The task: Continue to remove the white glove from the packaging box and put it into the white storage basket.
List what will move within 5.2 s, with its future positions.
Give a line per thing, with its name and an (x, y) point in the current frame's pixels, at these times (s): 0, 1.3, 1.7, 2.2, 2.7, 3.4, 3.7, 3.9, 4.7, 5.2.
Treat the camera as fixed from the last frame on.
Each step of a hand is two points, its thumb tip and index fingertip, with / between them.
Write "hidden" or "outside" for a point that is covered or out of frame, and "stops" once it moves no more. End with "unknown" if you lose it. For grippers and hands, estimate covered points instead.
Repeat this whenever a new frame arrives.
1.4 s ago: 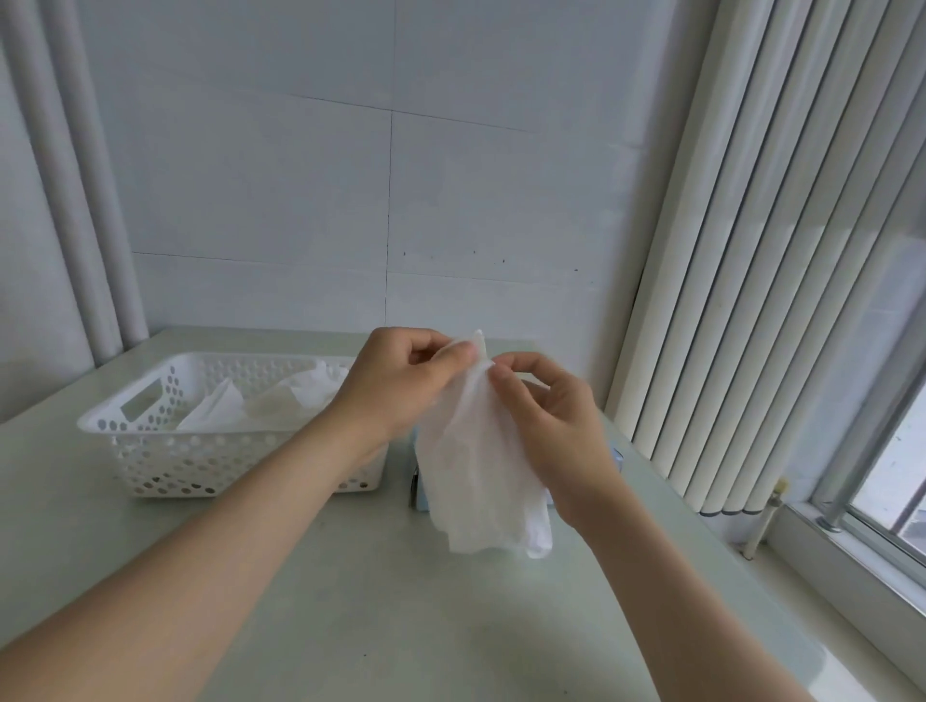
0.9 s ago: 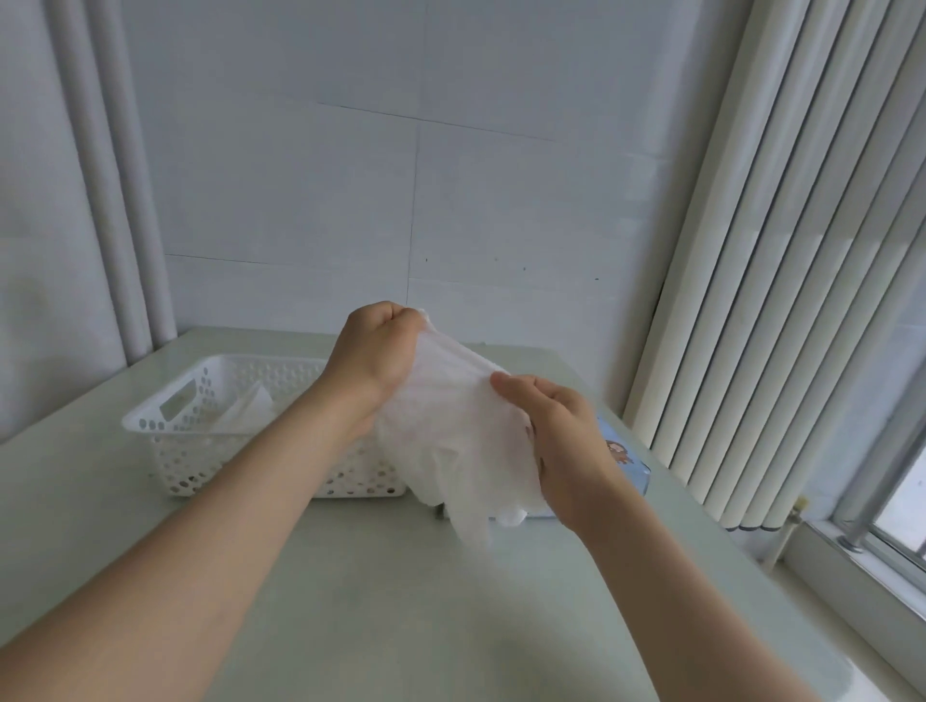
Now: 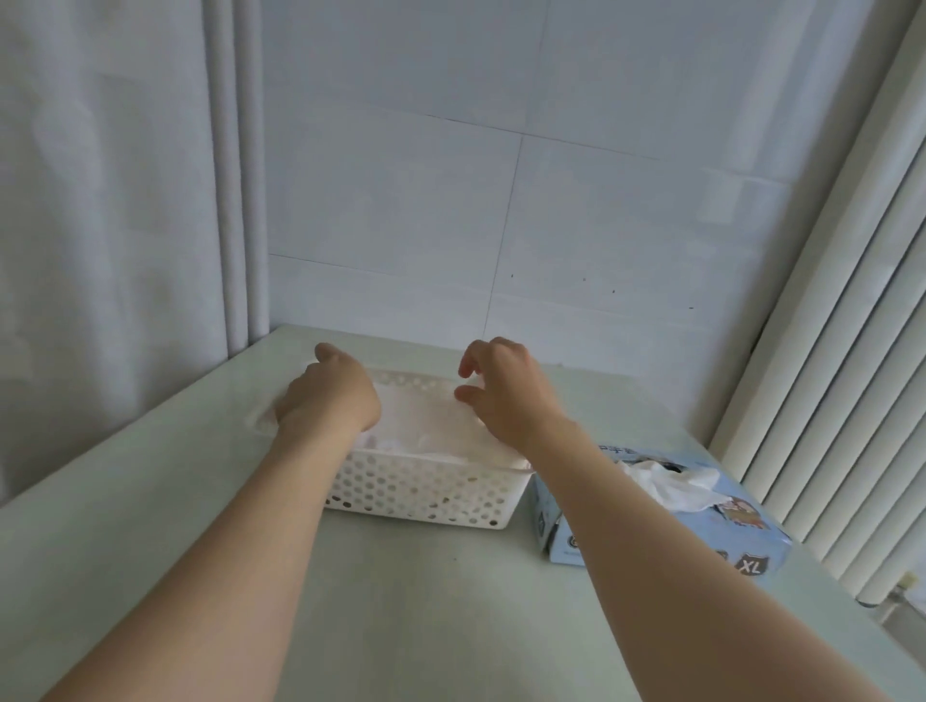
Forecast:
white disposable glove: (427, 423) (464, 431) (426, 424) (426, 424) (426, 424) (426, 424) (426, 424) (426, 424) (426, 424) hidden
white disposable glove: (670, 485) (670, 485) (670, 485) (741, 514) (743, 502) (804, 487) (833, 502) (836, 488) (705, 481) (525, 409)
left hand: (340, 396)/(316, 358) (447, 399)/(439, 411) (574, 429)/(609, 411) (645, 508)/(635, 487) (646, 527)/(629, 495) (650, 538)/(630, 504) (653, 536)/(627, 508) (664, 539)/(640, 510) (626, 364)/(631, 390) (503, 302)/(503, 319)
right hand: (461, 389)/(467, 372) (473, 449)/(453, 409) (660, 446)/(616, 432) (652, 485)/(652, 493) (694, 436)/(672, 455) (823, 407)/(785, 427) (749, 400)/(725, 406) (723, 393)/(702, 409) (608, 365)/(623, 379) (524, 364)/(504, 369)

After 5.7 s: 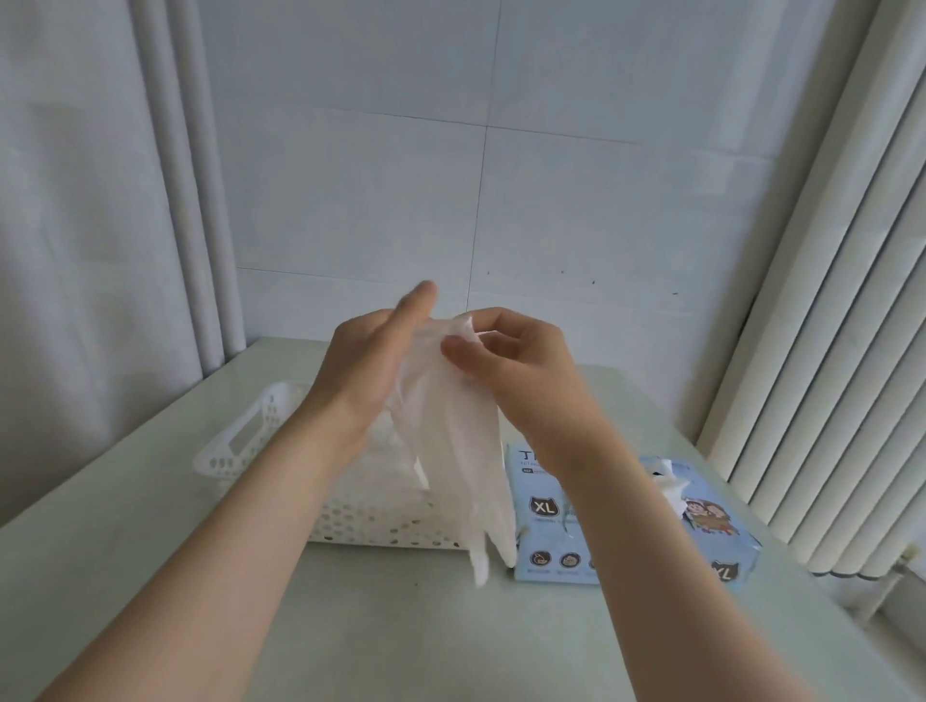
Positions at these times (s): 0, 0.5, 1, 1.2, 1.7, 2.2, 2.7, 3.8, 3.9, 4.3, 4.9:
white disposable glove: (456, 434) (467, 457) (439, 426) (440, 409) (395, 433) (387, 440) (407, 454) (398, 456) stops
white disposable glove: hidden hidden hidden hidden (640, 496) (640, 496) (640, 496) (615, 503) (614, 490) (656, 478) (637, 504)
left hand: (435, 288)/(447, 335) (467, 327)/(467, 349) (394, 292)/(364, 355) (366, 298)/(350, 354) (319, 365)/(304, 389) (374, 423)/(378, 398) (413, 423)/(408, 410) (594, 528)/(589, 502) (599, 534)/(590, 510) (601, 534)/(580, 528) (555, 470)/(592, 477)
right hand: (454, 342)/(454, 341) (446, 352)/(485, 336) (471, 413)/(461, 431) (485, 394)/(470, 410) (457, 395)/(469, 379) (421, 446)/(416, 406) (437, 431)/(431, 422) (626, 475)/(615, 481) (632, 456)/(620, 465) (766, 421)/(746, 417) (633, 418)/(638, 410)

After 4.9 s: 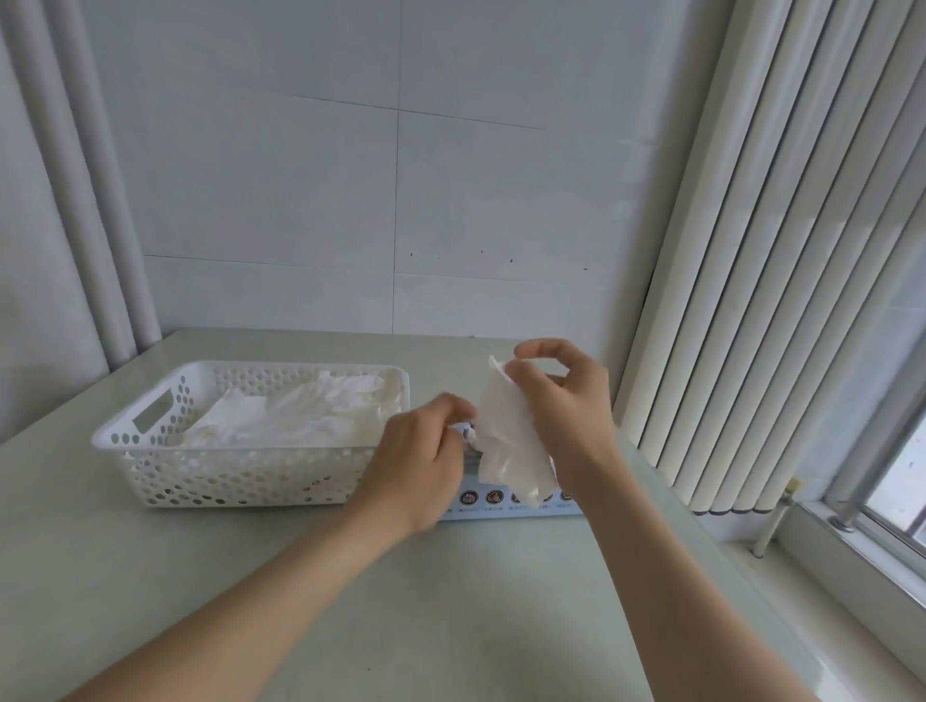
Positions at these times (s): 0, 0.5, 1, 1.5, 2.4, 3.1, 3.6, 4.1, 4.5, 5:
white disposable glove: (511, 437) (487, 441) (473, 434) (425, 437) (282, 397) (255, 403) (284, 397) (274, 409) stops
white disposable glove: hidden hidden hidden hidden (520, 434) (520, 434) (520, 434) (502, 443) (498, 439) (536, 402)
left hand: (448, 418)/(481, 423) (448, 357)/(460, 382) (436, 351)/(446, 369) (419, 318)/(422, 361) (229, 339)/(226, 351) (281, 407)/(296, 393) (310, 386)/(301, 378) (464, 455)/(475, 437) (488, 474)/(473, 436) (483, 473)/(472, 449)
right hand: (510, 366)/(515, 360) (482, 376)/(465, 392) (486, 385)/(468, 381) (445, 406)/(443, 429) (375, 349)/(374, 377) (305, 436)/(339, 406) (346, 383)/(337, 373) (537, 424)/(508, 417) (516, 424)/(504, 430) (597, 359)/(580, 364)

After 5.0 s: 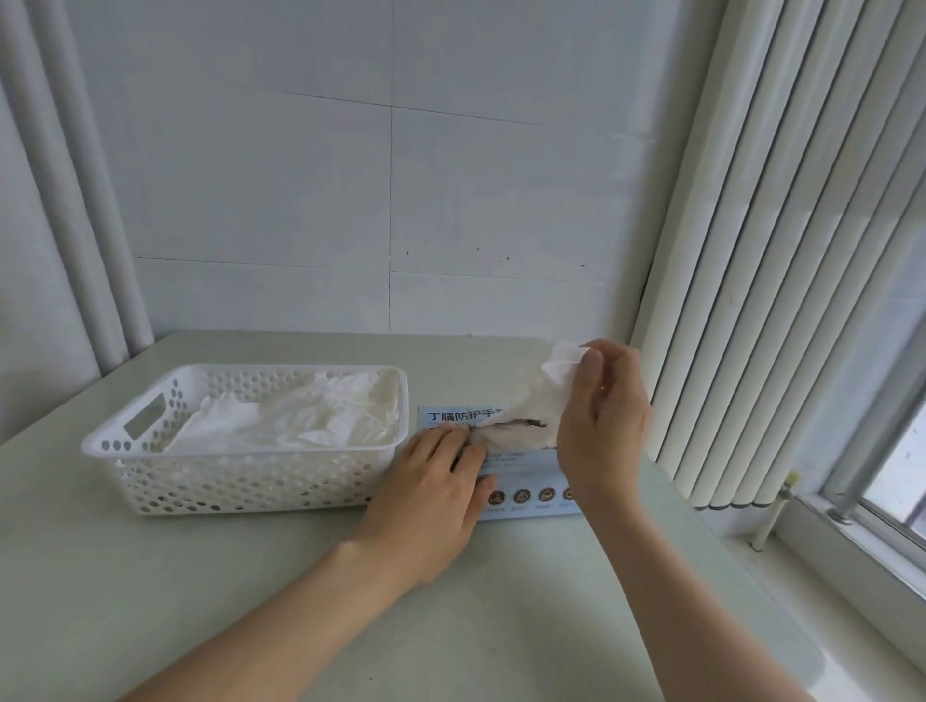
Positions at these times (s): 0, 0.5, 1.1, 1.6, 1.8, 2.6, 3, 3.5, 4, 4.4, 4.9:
white disposable glove: (538, 401) (493, 442) (473, 457) (472, 485) (441, 456) (337, 401) (268, 404) (258, 411) (281, 419) (291, 411) (265, 426)
left hand: (485, 474)/(473, 449) (483, 420)/(460, 359) (417, 357)/(412, 401) (459, 360)/(456, 402) (419, 335)/(407, 378) (298, 313)/(276, 347) (210, 337)/(210, 363) (189, 360)/(175, 355) (257, 431)/(292, 420) (314, 405)/(289, 430) (439, 407)/(452, 401)
right hand: (599, 356)/(581, 361) (512, 383)/(506, 383) (474, 394)/(458, 400) (463, 388)/(445, 404) (458, 405)/(459, 424) (414, 367)/(426, 377) (336, 369)/(352, 357) (303, 403)/(313, 363) (329, 450)/(322, 401) (316, 409)/(329, 386) (531, 429)/(513, 418)

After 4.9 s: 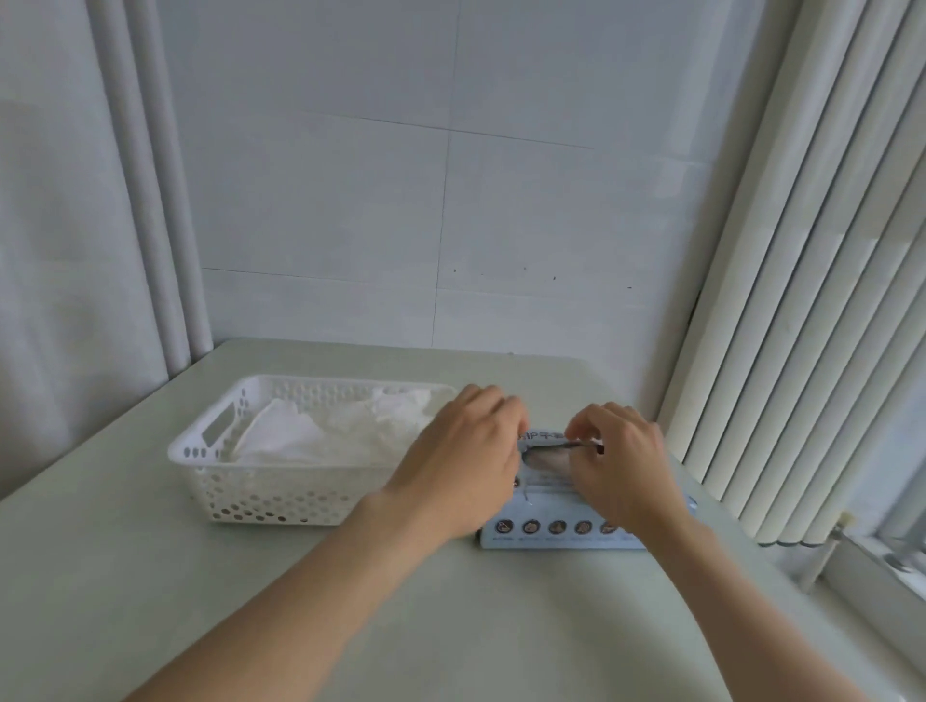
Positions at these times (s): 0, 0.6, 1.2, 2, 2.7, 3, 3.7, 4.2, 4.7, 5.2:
white disposable glove: (551, 462) (588, 458) (653, 459) (598, 508) (518, 434) (584, 458) (528, 513) (488, 475) (420, 448) (386, 430)
left hand: (505, 431)/(517, 426) (551, 506)/(531, 476) (549, 505)/(538, 467) (549, 440)/(525, 473) (472, 370)/(485, 390) (527, 421)/(510, 446) (495, 387)/(483, 431) (439, 355)/(443, 377) (366, 321)/(364, 342) (301, 321)/(296, 339)
right hand: (591, 457)/(572, 444) (582, 428)/(577, 432) (646, 392)/(636, 385) (562, 433)/(545, 398) (527, 445)/(516, 409) (599, 404)/(587, 413) (524, 456)/(512, 445) (546, 414)/(539, 437) (457, 425)/(452, 388) (452, 376)/(424, 351)

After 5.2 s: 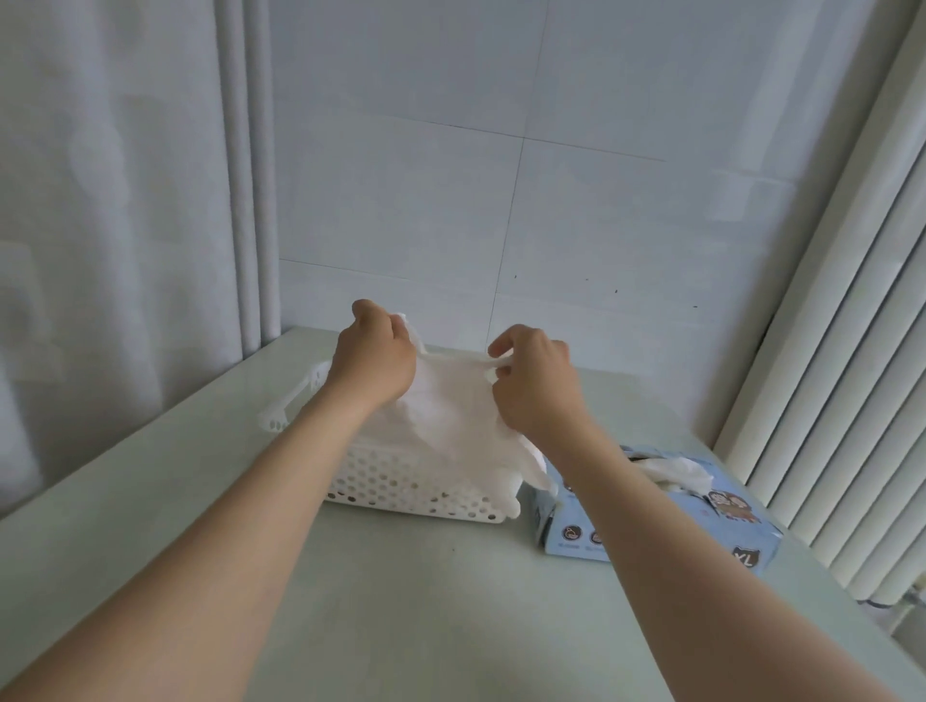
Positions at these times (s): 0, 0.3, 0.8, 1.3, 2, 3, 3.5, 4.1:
white disposable glove: (460, 423) (433, 413) (413, 424) (450, 425) (502, 446) stops
white disposable glove: (674, 473) (674, 473) (674, 473) (674, 473) (674, 473) (640, 462) (669, 459) (650, 520)
left hand: (388, 310)/(379, 327) (378, 350)/(370, 330) (348, 381)/(381, 385) (442, 430)/(425, 406) (465, 377)/(478, 394) (618, 528)/(622, 482) (644, 527)/(621, 481) (626, 483)/(630, 469)
right hand: (526, 376)/(498, 350) (493, 365)/(472, 346) (433, 418)/(449, 405) (481, 382)/(463, 379) (609, 426)/(567, 423) (682, 429)/(672, 442) (733, 399)/(718, 419) (636, 441)/(618, 451)

